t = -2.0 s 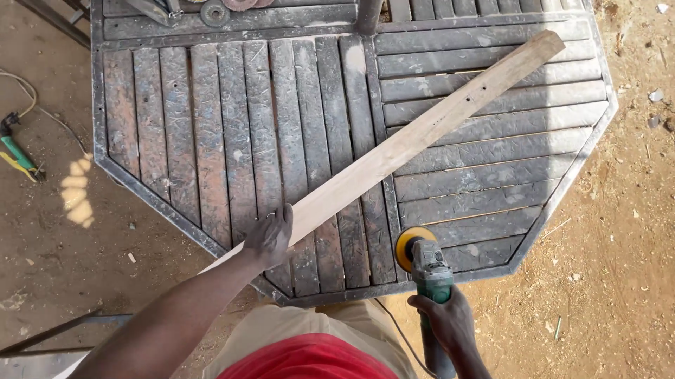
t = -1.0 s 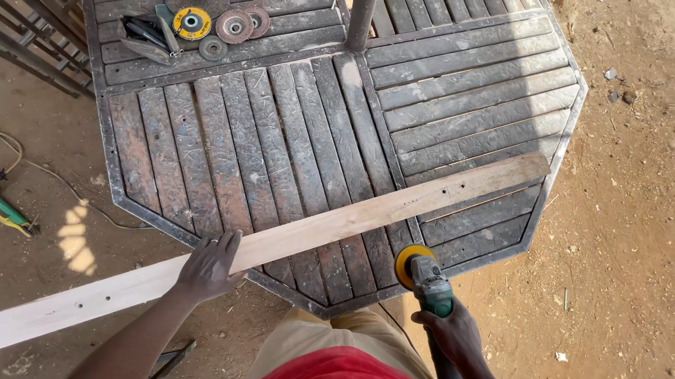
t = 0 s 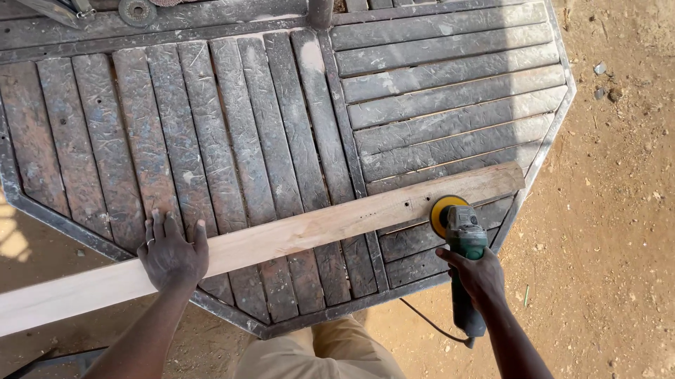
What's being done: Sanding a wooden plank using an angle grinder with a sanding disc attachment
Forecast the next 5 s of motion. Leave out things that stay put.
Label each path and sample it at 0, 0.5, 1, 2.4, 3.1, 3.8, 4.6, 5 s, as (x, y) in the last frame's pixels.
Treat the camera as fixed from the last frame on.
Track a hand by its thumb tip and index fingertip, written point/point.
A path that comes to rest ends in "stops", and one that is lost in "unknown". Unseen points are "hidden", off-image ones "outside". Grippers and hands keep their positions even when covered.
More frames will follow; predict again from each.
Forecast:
green angle grinder with yellow sanding disc: (466, 248) (448, 249) (415, 248) (455, 230) (431, 252) (432, 253) (383, 264) (373, 280)
left hand: (199, 223)/(169, 214) (199, 226)/(172, 214) (200, 225)/(172, 215) (188, 235)/(181, 216) (191, 233)/(183, 216) (188, 231)/(178, 213) (405, 308)/(382, 291) (414, 309)/(384, 296)
right hand: (439, 250)/(452, 258) (427, 263)/(444, 256) (391, 259)/(425, 255) (429, 236)/(459, 239) (408, 260)/(445, 258) (409, 264)/(441, 259) (369, 289)/(393, 271) (374, 303)/(381, 285)

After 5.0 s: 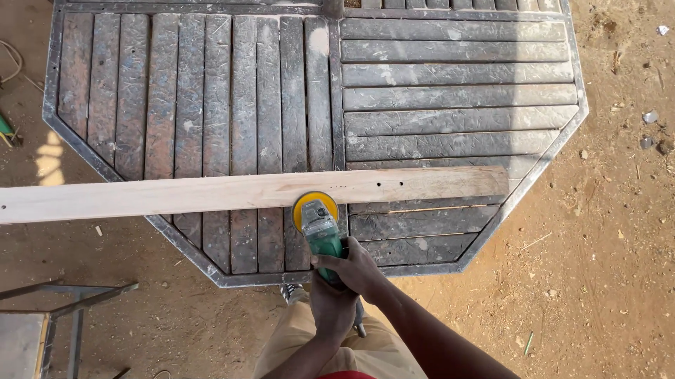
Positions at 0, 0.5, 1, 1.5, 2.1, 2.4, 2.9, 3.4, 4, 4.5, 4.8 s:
green angle grinder with yellow sanding disc: (325, 245) (409, 223) (351, 233) (461, 221) (482, 227) (441, 232) (456, 236) (415, 237) (512, 208) (451, 220) (506, 215)
left hand: (361, 284)/(337, 268) (408, 269)/(390, 249) (379, 271)/(355, 260) (467, 263)/(444, 248) (487, 267)/(463, 254) (453, 269)/(433, 259) (467, 274)/(445, 262) (439, 274)/(420, 268) (511, 255)/(487, 238) (472, 258)/(451, 256) (503, 258)/(483, 246)
right hand: (315, 259)/(333, 253) (392, 219)/(395, 230) (345, 241)/(348, 239) (455, 221)/(450, 231) (477, 229)/(471, 240) (437, 236)/(437, 244) (453, 242)/(448, 248) (414, 246)/(417, 252) (509, 207)/(502, 222) (450, 227)/(445, 235) (505, 216)/(503, 233)

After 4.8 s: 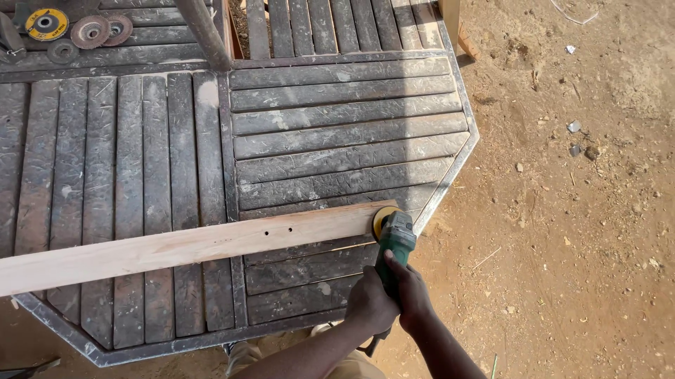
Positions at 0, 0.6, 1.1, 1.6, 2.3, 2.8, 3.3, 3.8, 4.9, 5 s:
green angle grinder with yellow sanding disc: (393, 251) (397, 250) (398, 259) (397, 268) (376, 255) (278, 273) (369, 241) (264, 248) (377, 218) (353, 217)
left hand: (396, 295)/(380, 283) (404, 290)/(386, 282) (402, 298)/(386, 292) (401, 308)/(386, 299) (389, 295)/(372, 288) (314, 304)/(299, 305) (377, 287)/(361, 279) (294, 280)/(287, 286) (407, 252)/(400, 253) (382, 248)/(375, 252)
right hand: (387, 253)/(388, 271) (389, 253)/(392, 269) (390, 265)/(389, 278) (390, 274)/(389, 286) (368, 262)/(369, 276) (267, 288)/(284, 294) (354, 245)/(356, 261) (250, 257)/(263, 272) (364, 216)/(374, 230) (342, 219)/(349, 233)

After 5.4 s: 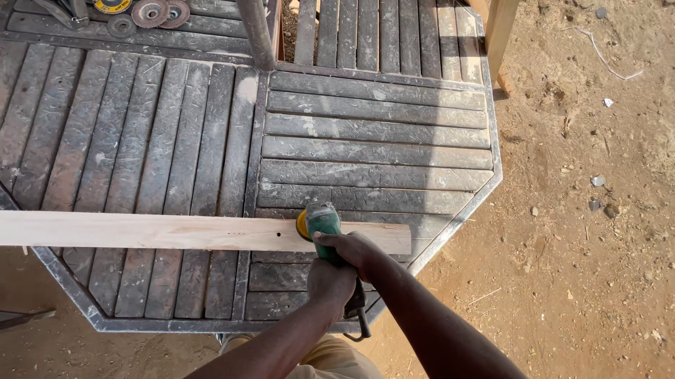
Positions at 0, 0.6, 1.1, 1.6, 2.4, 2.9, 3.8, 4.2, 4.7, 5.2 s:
green angle grinder with yellow sanding disc: (326, 232) (441, 240) (356, 230) (372, 232) (390, 233) (303, 230) (408, 232) (318, 231) (415, 234) (403, 234)
left hand: (352, 269)/(348, 273) (464, 282)/(455, 282) (383, 266)/(376, 267) (402, 269)/(394, 265) (410, 268)/(405, 270) (331, 261)/(320, 259) (446, 274)/(435, 271) (343, 263)/(340, 263) (439, 275)/(430, 271) (433, 274)/(425, 271)
right hand: (314, 237)/(324, 253) (428, 238)/(436, 254) (341, 232)/(351, 246) (357, 233)/(364, 246) (378, 230)/(381, 245) (288, 232)/(297, 244) (397, 228)/(404, 242) (303, 233)/(314, 243) (401, 228)/(406, 241) (388, 232)/(397, 246)

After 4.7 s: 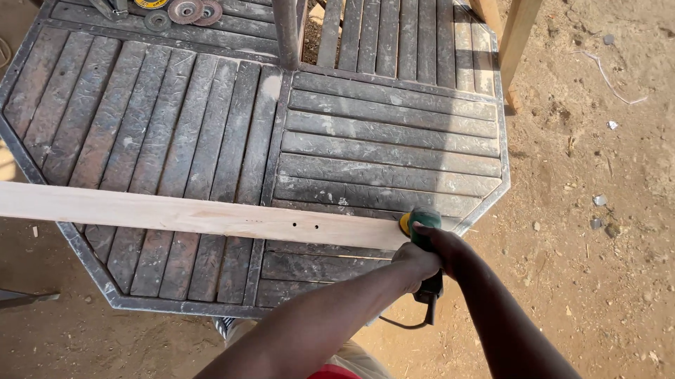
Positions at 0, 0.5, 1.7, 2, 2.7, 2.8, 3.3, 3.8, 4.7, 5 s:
green angle grinder with yellow sanding disc: (425, 233) (413, 233) (342, 226) (248, 223) (206, 219) (239, 232) (144, 247) (204, 253) (131, 263) (213, 267)
left hand: (447, 272)/(439, 268) (441, 272)/(433, 269) (363, 256)/(355, 256) (268, 251)/(262, 252) (210, 259)/(207, 258) (243, 271)/(237, 267) (192, 287)/(180, 277) (204, 300)/(197, 293) (183, 307)/(174, 300) (208, 315)/(202, 302)
right hand: (411, 227)/(416, 240) (399, 229)/(407, 244) (328, 222)/(336, 239) (231, 225)/(253, 239) (185, 219)/(210, 240) (225, 228)/(229, 246) (107, 256)/(147, 261) (173, 257)/(190, 275) (93, 274)/(133, 280) (184, 267)/(198, 280)

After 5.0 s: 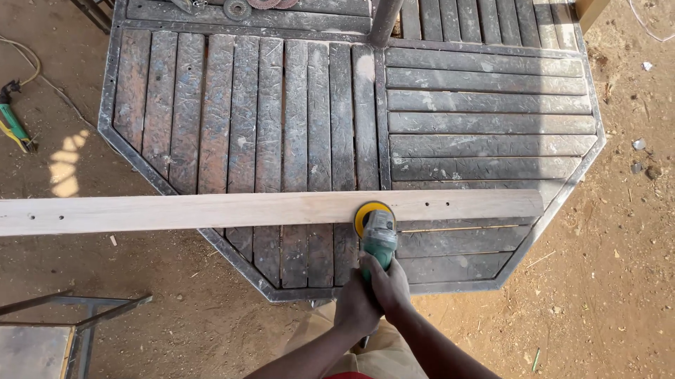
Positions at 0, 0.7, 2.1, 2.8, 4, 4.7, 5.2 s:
green angle grinder with yellow sanding disc: (378, 251) (324, 255) (534, 247) (506, 252) (537, 230) (547, 233) (516, 232)
left hand: (383, 294)/(369, 284) (369, 290)/(350, 278) (527, 290)/(507, 271) (501, 286)/(490, 284) (509, 273)/(510, 259) (523, 281)/(504, 266) (502, 270)/(486, 259)
right hand: (363, 254)/(367, 265) (312, 267)/(328, 270) (517, 251)/(517, 265) (498, 260)/(499, 269) (528, 233)/(525, 246) (534, 235)/(529, 250) (503, 236)/(505, 255)

